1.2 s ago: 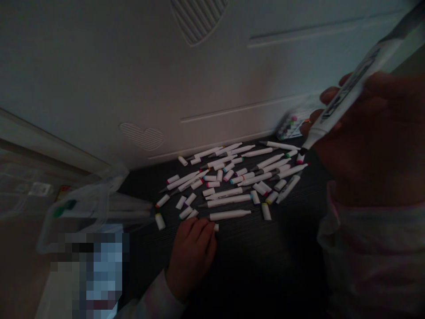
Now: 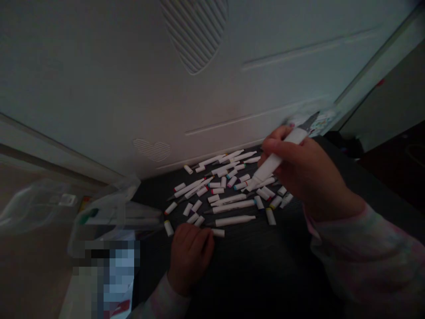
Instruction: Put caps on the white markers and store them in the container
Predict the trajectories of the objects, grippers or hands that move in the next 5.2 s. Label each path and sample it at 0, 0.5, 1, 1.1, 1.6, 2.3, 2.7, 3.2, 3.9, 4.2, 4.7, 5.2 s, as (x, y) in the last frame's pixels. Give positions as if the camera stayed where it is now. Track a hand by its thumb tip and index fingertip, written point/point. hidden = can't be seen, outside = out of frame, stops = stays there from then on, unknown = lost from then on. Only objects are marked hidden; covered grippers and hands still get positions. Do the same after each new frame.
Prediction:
white marker with brown tip: (280, 154) (282, 158) (321, 140) (331, 134) (326, 132) (362, 117) (302, 151) (294, 151) (296, 148) (293, 154) (300, 160) (285, 181)
white marker cap with brown end: hidden hidden hidden hidden hidden (244, 172) (265, 189) (243, 178) (247, 176) (253, 175) (253, 181) (243, 208)
left hand: (210, 234)/(212, 235) (187, 224)/(189, 223) (203, 190)/(204, 185) (211, 181)/(211, 175) (225, 183)/(223, 184) (241, 181)/(244, 167) (252, 193)/(263, 181) (244, 186)/(240, 176) (250, 181)/(241, 177) (251, 187)/(247, 178) (255, 190)/(254, 181) (269, 207)/(261, 187)
right hand: (265, 142)/(275, 147) (268, 142)/(278, 149) (313, 119)/(323, 131) (329, 109)/(336, 125) (329, 102)/(342, 117) (359, 88)/(373, 103) (296, 123)/(310, 134) (292, 121)/(301, 136) (306, 121)/(316, 135) (295, 131)/(300, 141) (303, 139)/(304, 156) (291, 159)/(280, 179)

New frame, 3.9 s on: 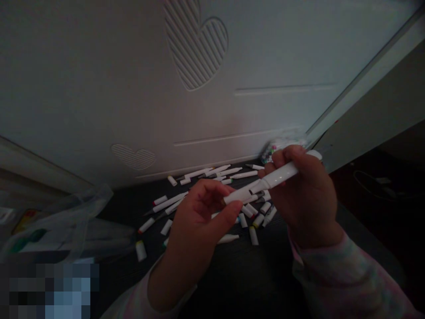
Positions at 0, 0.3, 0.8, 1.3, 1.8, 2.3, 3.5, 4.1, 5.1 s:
white marker with brown tip: (282, 174) (280, 179) (288, 188) (274, 207) (265, 244) (233, 294) (237, 275) (225, 258) (218, 253)
white marker cap with brown end: (236, 197) (242, 196) (242, 203) (231, 233) (226, 276) outside (219, 299) (227, 299) (226, 281)
left hand: (239, 203)/(230, 197) (239, 208)/(236, 200) (243, 213)/(243, 204) (257, 232)/(250, 211) (241, 259)/(249, 250) outside/(232, 295) (232, 302)/(237, 269) (221, 285)/(222, 258) (214, 267)/(216, 251)
right hand: (291, 151)/(298, 164) (282, 159)/(286, 168) (291, 168)/(291, 185) (280, 187)/(269, 205) (256, 223)/(251, 237) (225, 280)/(227, 296) unknown

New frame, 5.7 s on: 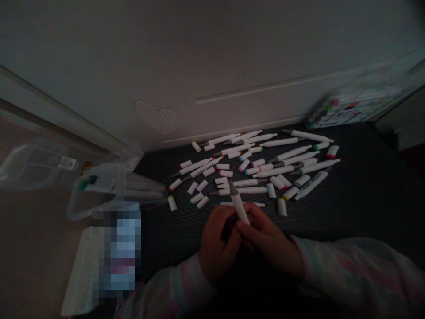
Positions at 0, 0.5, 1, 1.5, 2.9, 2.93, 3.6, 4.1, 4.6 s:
white marker with brown tip: (242, 215) (241, 218) (240, 218) (241, 219) (256, 213) stops
white marker cap with brown end: (250, 239) (251, 238) (253, 240) (256, 240) (260, 239) (260, 239) (260, 239) (258, 240) (260, 243)
white marker cap with brown end: (234, 154) (234, 154) (234, 154) (234, 154) (234, 154) (234, 154) hidden hidden (228, 170)
left hand: (238, 227)/(241, 214) (236, 225)/(240, 214) (236, 226)/(241, 215) (238, 227)/(242, 216) (222, 185)/(224, 177) (224, 181)/(226, 174) (235, 164)/(236, 163) (236, 163)/(236, 153) (228, 168)/(229, 160)
right hand: (237, 224)/(234, 219) (242, 214)/(236, 224) (241, 217)/(237, 226) (244, 219)/(239, 224) (251, 207)/(242, 216) (251, 207)/(242, 216) (250, 207)/(241, 217) (250, 208)/(242, 219) (249, 210)/(242, 221)

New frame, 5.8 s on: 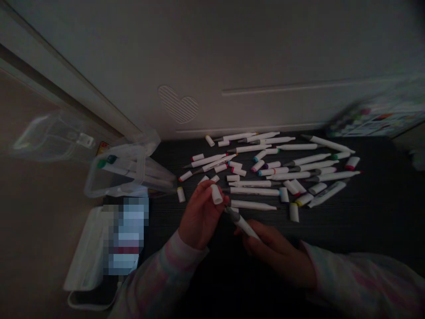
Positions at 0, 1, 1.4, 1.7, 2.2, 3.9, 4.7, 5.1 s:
white marker with brown tip: (247, 229) (247, 230) (251, 234) (250, 236) (246, 224) (32, 171) (122, 152) (133, 169)
white marker cap with brown end: (216, 194) (231, 211) (239, 218) (238, 219) (232, 209) outside (67, 168) (108, 164)
left hand: (213, 189)/(212, 184) (226, 216)/(225, 202) (233, 228)/(234, 211) (234, 229)/(233, 212) (237, 222)/(231, 203) outside (114, 168)/(118, 156) (88, 198)/(83, 184)
right hand: (247, 239)/(234, 239) (248, 239)/(240, 248) (253, 240)/(247, 253) (250, 240)/(250, 255) (252, 228)/(245, 247) (241, 236)/(235, 248) stops

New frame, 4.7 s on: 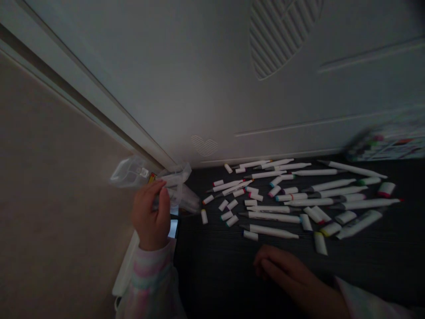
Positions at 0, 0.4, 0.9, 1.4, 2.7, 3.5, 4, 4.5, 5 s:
white marker with brown tip: (169, 181) (174, 193) stops
white marker cap with brown end: (139, 192) (160, 189) stops
left hand: (165, 192)/(167, 184) (151, 211)/(151, 202) (241, 222)/(247, 208) (241, 216)/(245, 210) (246, 216)/(248, 211) stops

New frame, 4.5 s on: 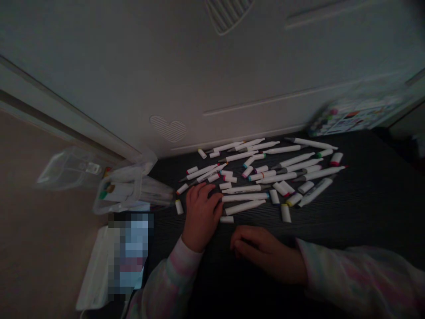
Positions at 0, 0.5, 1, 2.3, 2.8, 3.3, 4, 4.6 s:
white marker with blue end: (245, 197) (246, 196) (248, 200) (255, 222) (253, 227) (251, 229) (245, 240) (241, 236)
left hand: (220, 203)/(223, 197) (222, 204)/(224, 197) (220, 203)/(223, 195) (222, 208)/(227, 201) stops
right hand: (234, 244)/(233, 255) (234, 244)/(233, 255) (234, 242)/(230, 245) (247, 227)/(236, 209) (243, 232)/(233, 214) (242, 233)/(231, 216) (243, 228)/(229, 225) (240, 231)/(235, 229)

